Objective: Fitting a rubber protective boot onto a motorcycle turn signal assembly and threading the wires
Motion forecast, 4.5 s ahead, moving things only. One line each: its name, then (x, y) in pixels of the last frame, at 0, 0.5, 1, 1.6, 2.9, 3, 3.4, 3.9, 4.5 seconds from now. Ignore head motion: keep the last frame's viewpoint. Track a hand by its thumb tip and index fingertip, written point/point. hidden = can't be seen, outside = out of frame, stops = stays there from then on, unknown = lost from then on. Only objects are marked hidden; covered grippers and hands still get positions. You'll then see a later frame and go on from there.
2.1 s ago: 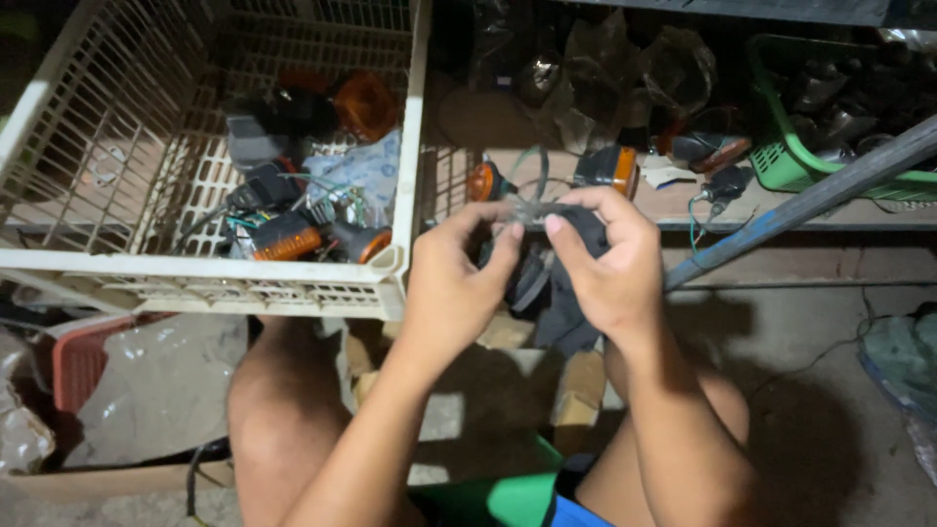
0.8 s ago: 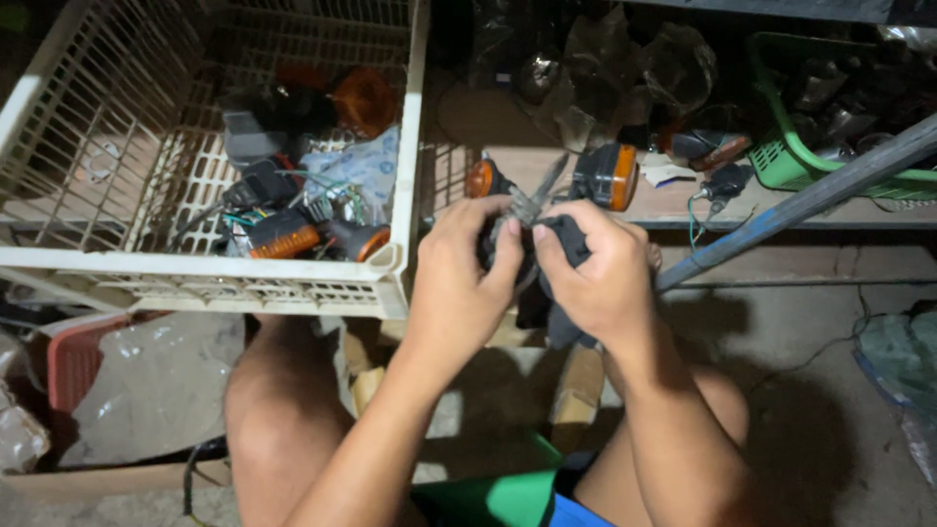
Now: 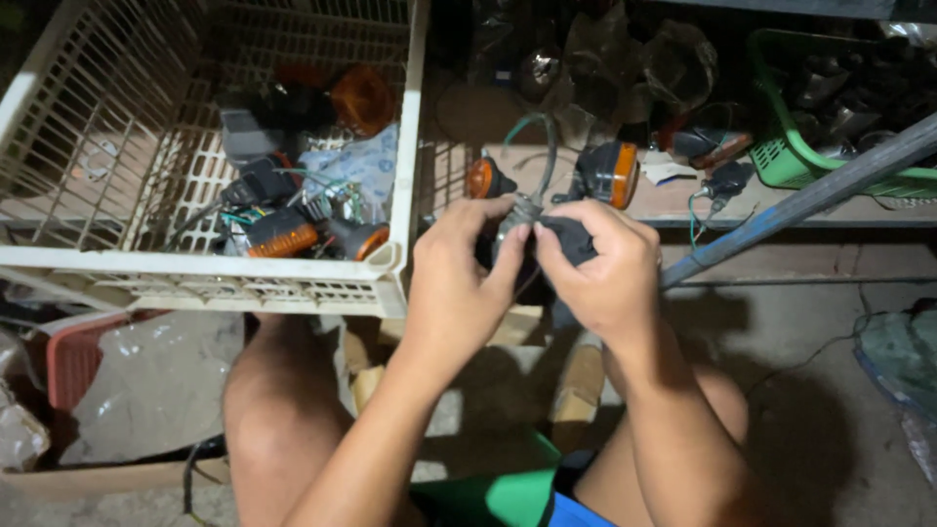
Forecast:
black turn signal with grey ribbed stem and wire: (512, 246) (519, 249) (525, 258) (525, 257) (523, 271) (522, 269) (529, 277) (530, 285) (518, 266)
dark grey cloth: (568, 252) (571, 255) (580, 266) (582, 264) (587, 265) (585, 268) (579, 266) (578, 271) (573, 262)
left hand: (521, 232)/(513, 211) (513, 227)/(519, 211) (512, 230)/(531, 214) (514, 230)/(527, 221) (526, 224)/(527, 238) (491, 213)/(520, 265) (516, 221)/(537, 283) (528, 232)/(537, 290) (496, 229)/(515, 269)
right hand: (540, 229)/(545, 220) (544, 231)/(548, 222) (548, 242)/(555, 235) (546, 239)/(549, 237) (558, 238)/(556, 225) (549, 241)/(546, 230) (550, 231)/(546, 226) (545, 239)/(546, 235) (535, 245)/(533, 223)

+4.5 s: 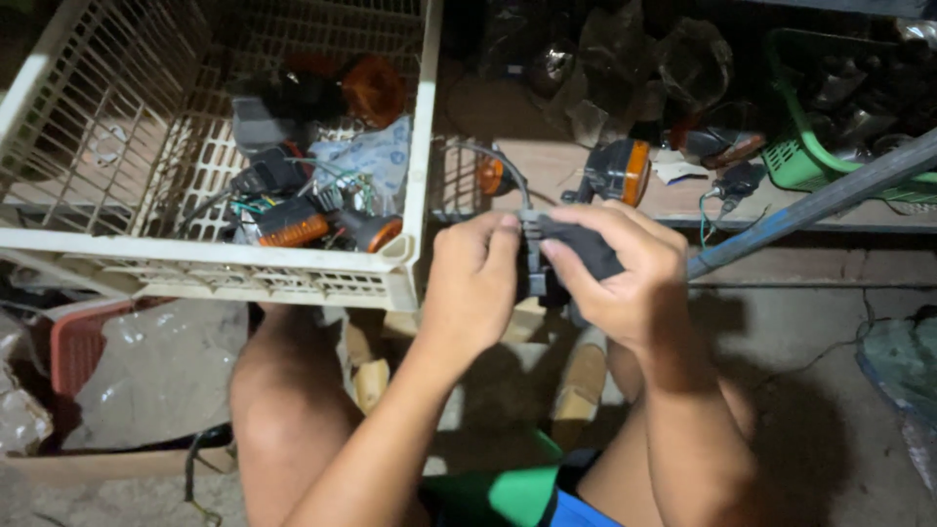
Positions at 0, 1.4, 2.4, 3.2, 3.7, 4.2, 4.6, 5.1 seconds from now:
black turn signal with grey ribbed stem and wire: (529, 261) (529, 246) (538, 243) (540, 239) (526, 239) (523, 224) (521, 232) (533, 241)
left hand: (507, 222)/(525, 263) (539, 252)/(525, 209) (548, 256)/(532, 215) (557, 257)/(529, 221) (558, 254)/(533, 215) (553, 235)/(527, 200) (543, 238)/(528, 202) (530, 243)/(528, 210)
right hand: (547, 239)/(545, 217) (578, 225)/(573, 216) (564, 234)/(558, 220) (564, 240)/(568, 224) (571, 240)/(567, 229) (579, 215)/(570, 205) (559, 217)/(558, 207) (545, 231)/(555, 218)

